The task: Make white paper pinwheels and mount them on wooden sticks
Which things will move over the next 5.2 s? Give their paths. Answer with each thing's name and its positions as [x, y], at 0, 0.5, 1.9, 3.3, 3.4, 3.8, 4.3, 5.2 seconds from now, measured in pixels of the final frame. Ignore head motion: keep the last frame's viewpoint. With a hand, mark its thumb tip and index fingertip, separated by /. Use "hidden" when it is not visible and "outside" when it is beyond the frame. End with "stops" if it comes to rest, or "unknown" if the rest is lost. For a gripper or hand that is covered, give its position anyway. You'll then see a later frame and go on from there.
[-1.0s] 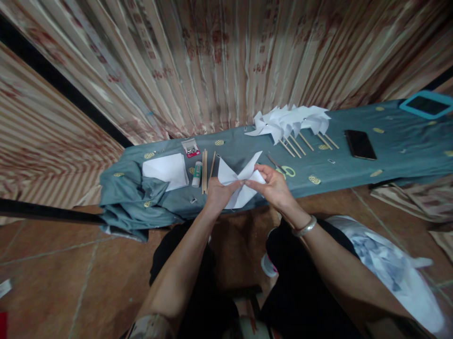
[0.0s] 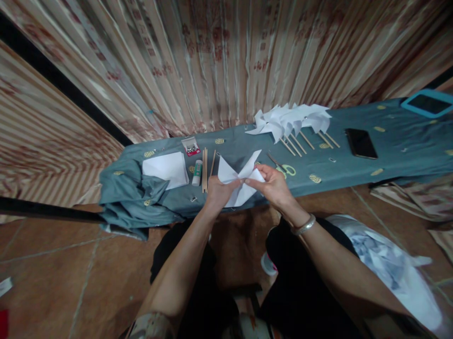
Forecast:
white paper pinwheel: [241, 179] [241, 178] [242, 178] [239, 179] [239, 179] [239, 179] [237, 180] [260, 195]
left hand: [244, 180]/[238, 177] [246, 179]/[239, 175] [244, 179]/[239, 175] [241, 179]/[237, 174] [241, 178]/[237, 174] [241, 180]/[236, 175] [239, 182]/[234, 178] [224, 185]/[216, 164]
right hand: [242, 181]/[248, 171] [243, 181]/[250, 170] [243, 181]/[249, 171] [239, 182]/[246, 174] [238, 183]/[246, 174] [239, 183]/[246, 173] [237, 183]/[244, 174] [267, 201]/[261, 186]

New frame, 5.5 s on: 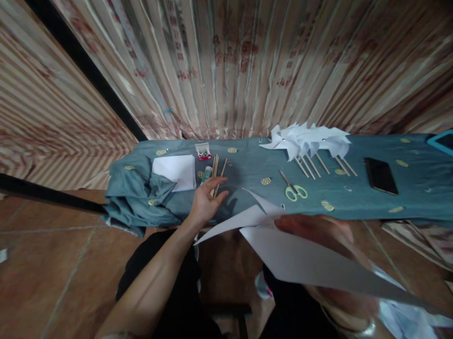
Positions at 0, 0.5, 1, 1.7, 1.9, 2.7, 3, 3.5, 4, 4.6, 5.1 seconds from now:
white paper pinwheel: [287, 240] [275, 239] [284, 235] [272, 216] [261, 214] [270, 212] [277, 216] [284, 222] [283, 225] [285, 222] [269, 203]
wooden stick: [222, 175] [222, 175] [227, 167] [259, 176] [261, 174] [248, 195] [249, 198] [250, 200] [251, 202] [251, 202] [233, 201]
left hand: [227, 192]/[228, 180] [211, 178]/[215, 173] [224, 176]/[228, 173] [257, 177]/[253, 173] [258, 179]/[253, 176] [253, 199]/[250, 196] [252, 203]/[251, 200] [255, 206]/[254, 204] [256, 208]/[254, 206] [255, 207]/[254, 208] [254, 207]/[251, 204]
right hand: [302, 254]/[288, 224] [277, 246]/[272, 225] [289, 242]/[281, 224] [286, 220]/[284, 213] [277, 217]/[275, 209] [277, 215]/[276, 205] [280, 219]/[278, 208] [283, 224]/[277, 211] [284, 225]/[278, 212] [282, 222]/[278, 210] [273, 205]/[278, 192]

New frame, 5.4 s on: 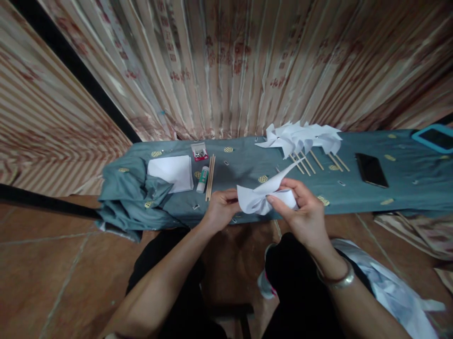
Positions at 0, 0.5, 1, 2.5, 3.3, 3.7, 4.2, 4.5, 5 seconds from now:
white paper pinwheel: [266, 197] [262, 193] [254, 195] [267, 184] [251, 158] [258, 158] [260, 159] stops
wooden stick: [234, 201] [234, 199] hidden [241, 198] [233, 182] [240, 185] [241, 185] stops
left hand: [255, 204]/[252, 201] [253, 201]/[250, 198] [247, 204]/[243, 198] [236, 203]/[238, 203] [231, 191]/[230, 189] [240, 192]/[238, 191] [241, 193]/[239, 190] stops
right hand: [268, 198]/[274, 184] [264, 194]/[269, 183] [257, 195]/[260, 186] [269, 187]/[273, 178] [298, 169]/[288, 170] [274, 177]/[270, 177] [269, 178]/[269, 178] [270, 179]/[269, 178] [261, 181]/[259, 185]

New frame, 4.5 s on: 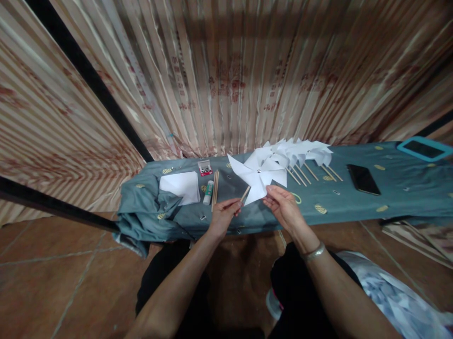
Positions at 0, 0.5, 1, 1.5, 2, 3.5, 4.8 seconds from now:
right hand: [267, 189]/[267, 189] [259, 190]/[259, 195] [279, 183]/[275, 187] [284, 180]/[282, 180] [279, 182]/[279, 183] [270, 188]/[270, 191] [287, 181]/[288, 181]

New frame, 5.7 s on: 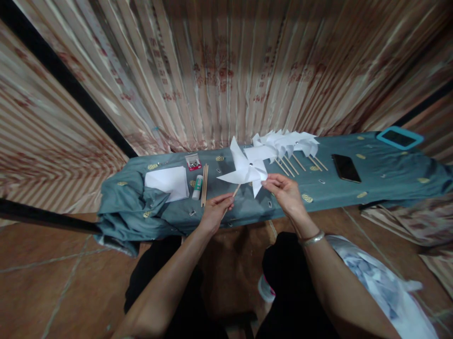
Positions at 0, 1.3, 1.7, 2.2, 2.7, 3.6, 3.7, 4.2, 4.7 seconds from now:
white paper pinwheel: [250, 165] [262, 175] [262, 175] [247, 165] [244, 163] stops
wooden stick: [236, 192] [245, 200] [246, 200] [237, 193] [236, 190] [238, 192] [237, 192] [238, 198] [236, 197]
left hand: [238, 198]/[234, 195] [247, 206]/[244, 203] [247, 207]/[244, 204] [241, 199]/[238, 197] stops
right hand: [261, 182]/[264, 179] [263, 176]/[262, 174] [263, 176]/[262, 174] [260, 178]/[263, 177] [254, 182]/[257, 180] [250, 184]/[254, 187] [250, 184]/[254, 188] [245, 185]/[249, 190] [271, 168]/[271, 166]

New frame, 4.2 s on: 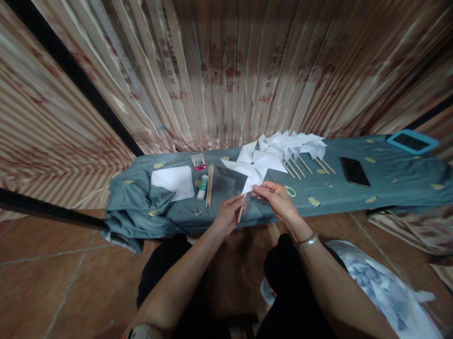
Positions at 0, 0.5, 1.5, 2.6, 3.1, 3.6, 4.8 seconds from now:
white paper pinwheel: [253, 164] [251, 164] [257, 171] [258, 173] [257, 172] [256, 170] [254, 168]
right hand: [252, 186]/[255, 191] [279, 170]/[278, 167] [260, 189]/[277, 161] [252, 194]/[256, 172] [252, 194]/[257, 171] [278, 176]/[280, 171] [259, 185]/[258, 192]

